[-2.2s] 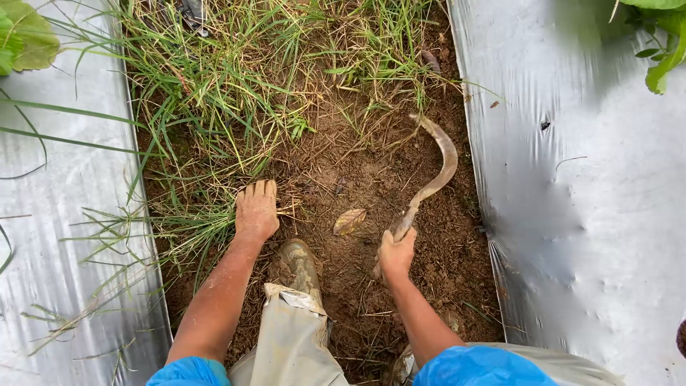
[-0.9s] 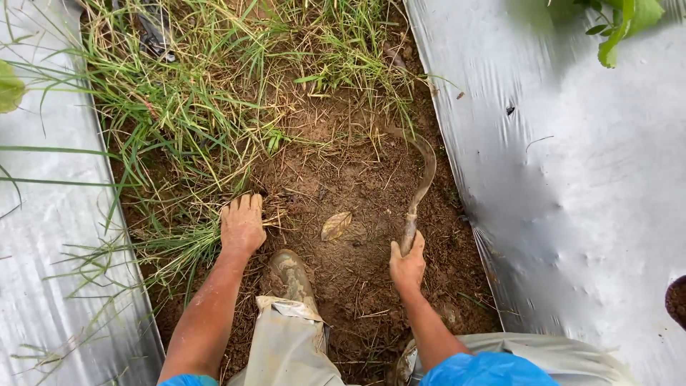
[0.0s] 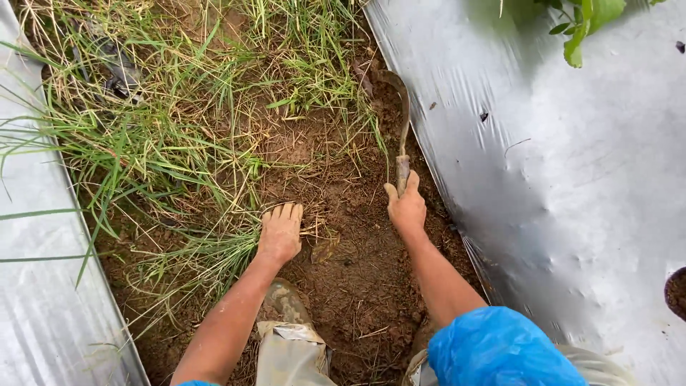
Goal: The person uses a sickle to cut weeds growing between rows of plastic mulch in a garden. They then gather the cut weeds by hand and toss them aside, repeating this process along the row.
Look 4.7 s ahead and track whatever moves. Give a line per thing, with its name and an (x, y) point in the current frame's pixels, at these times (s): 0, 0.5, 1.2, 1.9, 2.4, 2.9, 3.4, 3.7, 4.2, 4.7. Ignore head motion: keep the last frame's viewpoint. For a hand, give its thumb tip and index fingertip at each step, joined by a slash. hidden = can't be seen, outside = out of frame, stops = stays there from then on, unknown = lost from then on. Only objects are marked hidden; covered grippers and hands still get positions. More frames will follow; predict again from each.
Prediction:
sickle with wooden handle: (404, 134) (395, 136) (398, 203) (405, 159) (398, 177) (381, 184) (385, 160) (412, 128) (390, 124) (404, 170)
bunch of cut weeds: (247, 243) (248, 242) (246, 240) (257, 227) (264, 220) stops
left hand: (291, 238)/(298, 208) (290, 238)/(299, 207) (292, 238)/(297, 207) (301, 219)/(307, 189) (313, 213)/(314, 181) (311, 209)/(315, 180) stops
right hand: (387, 185)/(413, 172) (377, 180)/(400, 172) (380, 254)/(405, 241) (385, 207)/(410, 194) (372, 226)/(400, 214) (361, 230)/(387, 217) (363, 207)/(384, 196) (378, 176)/(409, 164) (376, 173)/(404, 160) (382, 217)/(411, 206)

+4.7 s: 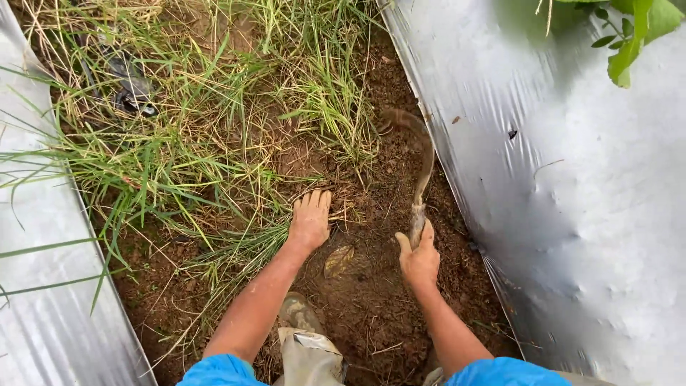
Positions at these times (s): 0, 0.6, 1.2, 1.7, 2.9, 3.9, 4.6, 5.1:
sickle with wooden handle: (421, 184) (399, 220) (375, 245) (406, 242) (372, 220) (404, 223) (379, 268) (380, 276)
bunch of cut weeds: (279, 233) (273, 239) (293, 204) (284, 214) (267, 240) (260, 281) (265, 259) (270, 292)
left hand: (321, 225)/(328, 193) (312, 228)/(323, 199) (318, 193)/(363, 177) (327, 214)/(339, 209) (301, 246)/(324, 222) (301, 292)/(301, 289) (303, 263)/(309, 221) (308, 307)/(328, 291)
right hand: (398, 234)/(428, 221) (382, 273)/(406, 255) (365, 297)/(381, 274) (379, 295)/(401, 279) (349, 270)/(372, 250) (382, 269)/(397, 258) (370, 320)/(389, 296) (385, 330)/(399, 305)

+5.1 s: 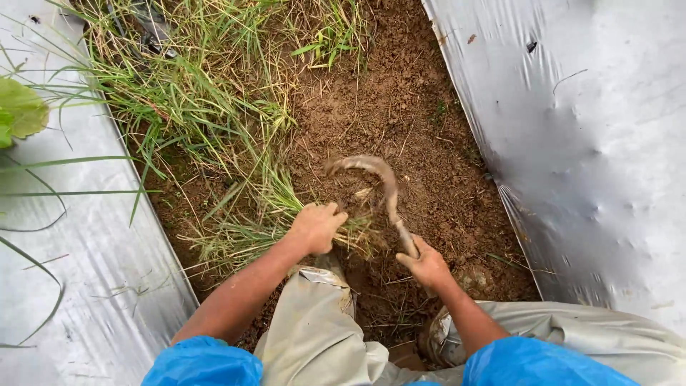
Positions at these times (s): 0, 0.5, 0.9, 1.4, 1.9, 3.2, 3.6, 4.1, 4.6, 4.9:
sickle with wooden handle: (392, 209) (437, 173) (535, 199) (497, 236) (555, 181) (473, 253) (473, 224) (471, 237) (451, 234) (472, 238)
bunch of cut weeds: (287, 220) (304, 91) (324, 105) (319, 105) (328, 102) (323, 121) (408, 192) (390, 174) (335, 137) (383, 175)
left hand: (323, 233)/(342, 222) (304, 125)/(287, 98) (358, 120)/(327, 93) (344, 117)/(320, 104) (351, 118)/(320, 102) (376, 128)/(380, 125) (467, 198)/(468, 196) (445, 183)/(442, 183) (395, 141)/(396, 138) (439, 176)/(438, 174)
right hand: (396, 256)/(411, 237) (452, 242)/(467, 199) (519, 276)/(541, 219) (502, 313)/(511, 247) (534, 257)/(563, 199) (555, 281)/(499, 240) (495, 246)/(487, 229) (500, 263)/(504, 253) (513, 264)/(516, 263) (492, 261)/(508, 252)

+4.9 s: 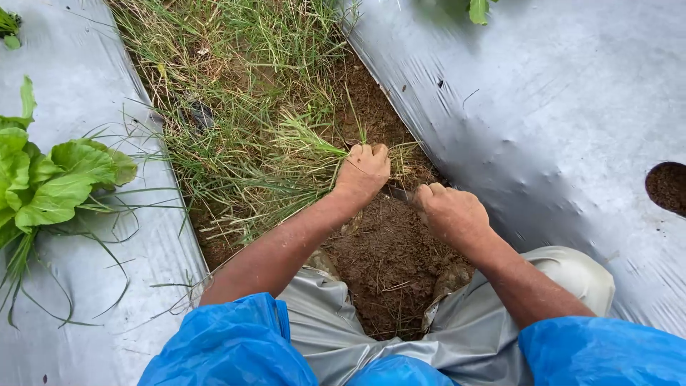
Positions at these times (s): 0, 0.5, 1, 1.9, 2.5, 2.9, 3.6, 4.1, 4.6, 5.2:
sickle with wooden handle: (399, 194) (382, 178) (412, 153) (423, 147) (400, 198) (426, 201) stops
bunch of cut weeds: (338, 166) (278, 133) (286, 143) (299, 124) (309, 117) (375, 115) (543, 127) outside outside outside
left hand: (376, 162)/(378, 162) (313, 127)/(315, 124) (293, 152)/(286, 137) (284, 143)/(300, 106) (308, 139)/(310, 98) (364, 136)/(357, 101) (521, 160)/(523, 117) (646, 239)/(663, 182) outside outside
right hand: (426, 216)/(431, 204) (429, 214)/(438, 200) (433, 201)/(445, 185) (433, 195)/(440, 185) (412, 218)/(421, 215) (403, 187)/(457, 134) (487, 181)/(584, 113) (582, 244)/outside outside outside

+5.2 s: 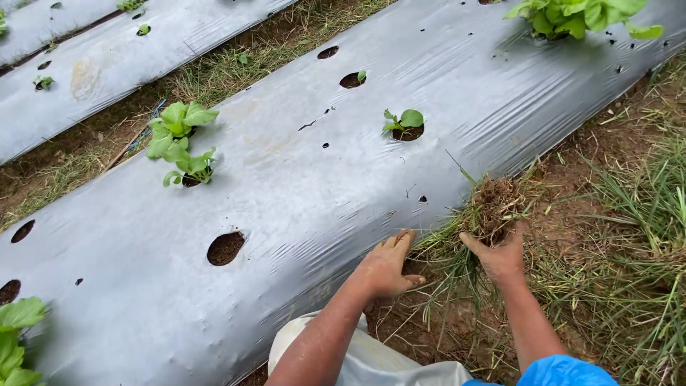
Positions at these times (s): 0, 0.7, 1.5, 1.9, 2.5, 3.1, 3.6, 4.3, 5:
bunch of cut weeds: (488, 217) (597, 271) outside outside (660, 289) hidden hidden hidden hidden
left hand: (425, 282)/(416, 230) (423, 280)/(425, 240) (424, 273)/(424, 235) (421, 274)/(421, 241) (411, 269)/(405, 243) outside outside outside outside
right hand: (517, 229)/(512, 232) (570, 274)/(643, 274) outside outside (490, 242)/(482, 258) (228, 312)/(215, 276) outside outside outside

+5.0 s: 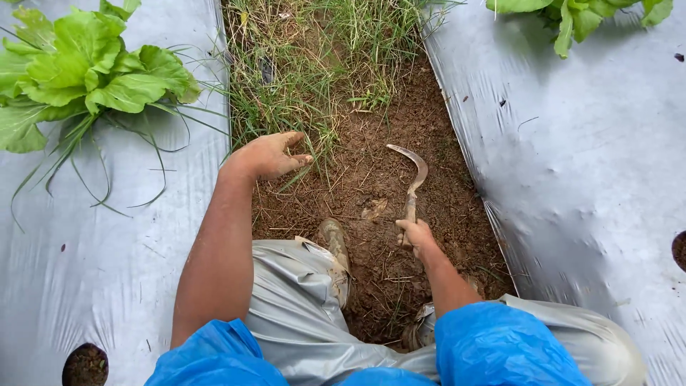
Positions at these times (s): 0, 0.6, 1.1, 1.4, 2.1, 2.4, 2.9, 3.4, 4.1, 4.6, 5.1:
sickle with wooden handle: (414, 188) (375, 215) (348, 215) (340, 189) (378, 174) (352, 184) (351, 185) (370, 169) (335, 178) (349, 189) (370, 166)
left hand: (311, 159)/(303, 134) (332, 167)/(319, 140) (292, 160)/(283, 141) (318, 170)/(314, 164) (294, 166)/(296, 164) (282, 171)/(283, 174) stops
right hand: (396, 225)/(403, 225) (377, 242)/(387, 249) (342, 242)/(352, 250) (344, 217)/(356, 224) (359, 214)/(366, 218) (346, 224)/(354, 226) (354, 225)/(362, 223) (358, 213)/(364, 214) (345, 214)/(349, 212) (353, 229)/(359, 228) (358, 208)/(364, 209)

